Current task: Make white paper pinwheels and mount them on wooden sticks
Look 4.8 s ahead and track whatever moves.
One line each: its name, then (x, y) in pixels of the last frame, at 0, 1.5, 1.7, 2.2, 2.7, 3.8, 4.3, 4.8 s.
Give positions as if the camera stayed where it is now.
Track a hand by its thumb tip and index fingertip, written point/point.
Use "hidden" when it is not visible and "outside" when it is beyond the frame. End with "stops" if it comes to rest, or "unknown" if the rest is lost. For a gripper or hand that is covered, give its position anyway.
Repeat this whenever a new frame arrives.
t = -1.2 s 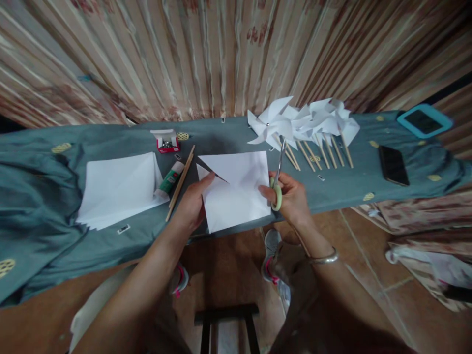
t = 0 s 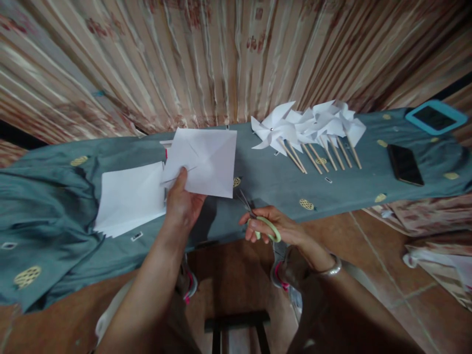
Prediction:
white paper square with diagonal slits: (201, 162) (216, 167) (216, 167) (215, 167) (213, 166) (219, 169) (218, 168) (224, 171)
left hand: (185, 169)/(184, 157) (200, 171)/(200, 160) (201, 171)/(200, 160) (200, 171)/(201, 162) (199, 170)/(197, 160) (204, 174)/(208, 165) (204, 173)/(205, 164) (209, 176)/(211, 165)
right hand: (245, 224)/(242, 228) (242, 227)/(240, 233) (242, 227)/(241, 233) (240, 229)/(241, 234) (238, 234)/(242, 233) (238, 230)/(243, 230) stops

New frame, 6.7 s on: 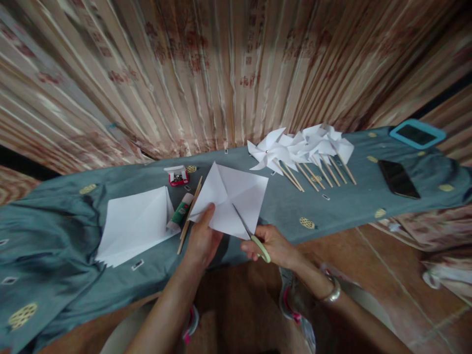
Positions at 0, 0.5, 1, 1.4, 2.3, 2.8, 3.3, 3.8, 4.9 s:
white paper square with diagonal slits: (229, 201) (228, 200) (229, 200) (227, 201) (238, 230) (231, 203) (228, 204) (207, 188) (205, 194)
scissors with light green handles: (251, 236) (252, 236) (251, 235) (249, 235) (274, 205) (270, 198) (261, 200) (254, 222) (248, 233)
left hand: (215, 204)/(219, 197) (216, 203)/(221, 197) (216, 205)/(220, 198) (215, 204)/(220, 197) (219, 223)/(216, 216) (195, 203)/(216, 198) (215, 202)/(217, 198) (187, 190)/(191, 182) (186, 197)/(188, 187)
right hand: (239, 248)/(243, 250) (237, 249)/(245, 250) (237, 249)/(245, 251) (236, 250)/(245, 251) (263, 215)/(260, 208) (254, 202)/(256, 197) (246, 203)/(248, 200) (255, 225)/(245, 233) (248, 239)/(240, 251)

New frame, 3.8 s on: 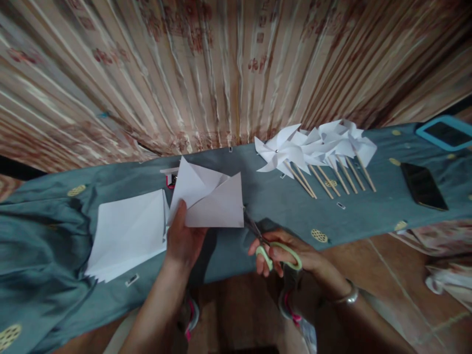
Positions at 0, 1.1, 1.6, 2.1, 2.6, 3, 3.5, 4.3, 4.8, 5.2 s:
white paper square with diagonal slits: (209, 196) (207, 205) (207, 207) (204, 208) (203, 208) (203, 208) (211, 210) (213, 211) (216, 212) (218, 213)
scissors with light green handles: (264, 242) (257, 255) (256, 259) (253, 258) (253, 257) (251, 256) (252, 255) stops
left hand: (186, 199)/(190, 188) (184, 210)/(187, 197) (183, 213)/(187, 200) (182, 213)/(182, 203) (178, 214)/(183, 202) (177, 214)/(182, 201) (186, 215)/(192, 205) (188, 215)/(195, 206) (192, 216)/(200, 208) (195, 216)/(205, 210)
right hand: (267, 249)/(252, 251) (258, 269)/(246, 273) (254, 275)/(245, 275) (251, 281)/(245, 275) (248, 281)/(244, 274) (245, 281)/(244, 273) (246, 277)/(243, 272) (246, 275)/(241, 270) stops

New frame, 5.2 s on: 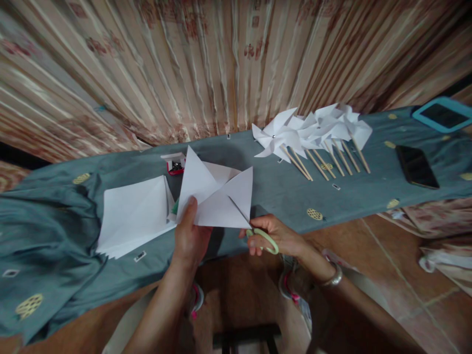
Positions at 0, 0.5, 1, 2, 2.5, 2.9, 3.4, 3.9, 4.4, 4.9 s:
white paper square with diagonal slits: (217, 192) (221, 192) (221, 193) (222, 194) (224, 193) (225, 206) (226, 206) (234, 207) (236, 212) (237, 212)
scissors with light green handles: (251, 227) (253, 228) (252, 227) (253, 228) (283, 227) (297, 200) (294, 187) (296, 183) (297, 182) (292, 188)
left hand: (195, 194)/(204, 189) (199, 196)/(206, 191) (200, 196)/(206, 190) (200, 195)/(207, 189) (202, 192)/(209, 184) (215, 199)/(211, 187) (207, 204)/(188, 186) (216, 213)/(204, 190) (218, 222)/(216, 202) (236, 233)/(239, 215)
right hand: (244, 244)/(241, 241) (245, 249)/(244, 242) (244, 248)/(247, 243) (245, 240)/(245, 245) (286, 244)/(274, 243) (281, 208)/(286, 199) (290, 195)/(307, 175) (300, 186)/(303, 175) (300, 188)/(301, 182) (297, 194)/(297, 188)

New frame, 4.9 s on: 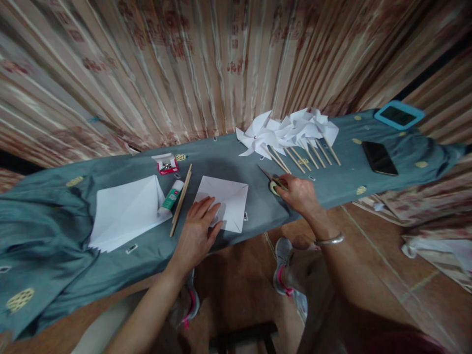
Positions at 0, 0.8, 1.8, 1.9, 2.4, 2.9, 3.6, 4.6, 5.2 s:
white paper square with diagonal slits: (222, 203) (219, 204) (213, 208) (210, 210) (213, 211) (216, 220) (216, 223) (211, 215) (214, 215)
scissors with light green handles: (273, 182) (246, 178) (258, 200) (261, 210) (266, 234) (264, 236) (261, 240) (248, 246) (243, 251)
left hand: (222, 221)/(224, 206) (239, 234)/(242, 235) (212, 226)/(211, 224) (214, 229)/(212, 229) (220, 238)/(205, 246) (221, 246)/(215, 248) (220, 248)/(214, 250) (225, 238)/(226, 245) (234, 241)/(226, 246)
right hand: (278, 186)/(278, 182) (248, 188)/(244, 176) (258, 212)/(249, 203) (262, 224)/(253, 211) (271, 249)/(262, 236) unknown

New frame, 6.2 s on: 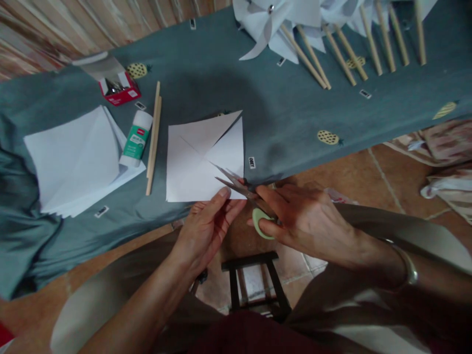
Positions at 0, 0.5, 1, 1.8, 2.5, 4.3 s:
white paper square with diagonal slits: (205, 158) (206, 158) (207, 160) (208, 166) (210, 167) (206, 170)
scissors with light green handles: (253, 199) (253, 196) (254, 199) (255, 207) stops
left hand: (231, 189)/(234, 191) (232, 190)/(235, 189) (233, 191)/(237, 194) (234, 197)/(241, 193) (237, 198)/(241, 203) (221, 197)/(223, 212)
right hand: (259, 211)/(261, 202) (261, 212)/(264, 205) (261, 214)/(264, 210) (259, 224)/(264, 211) (258, 224)/(265, 213) (266, 223)/(264, 218)

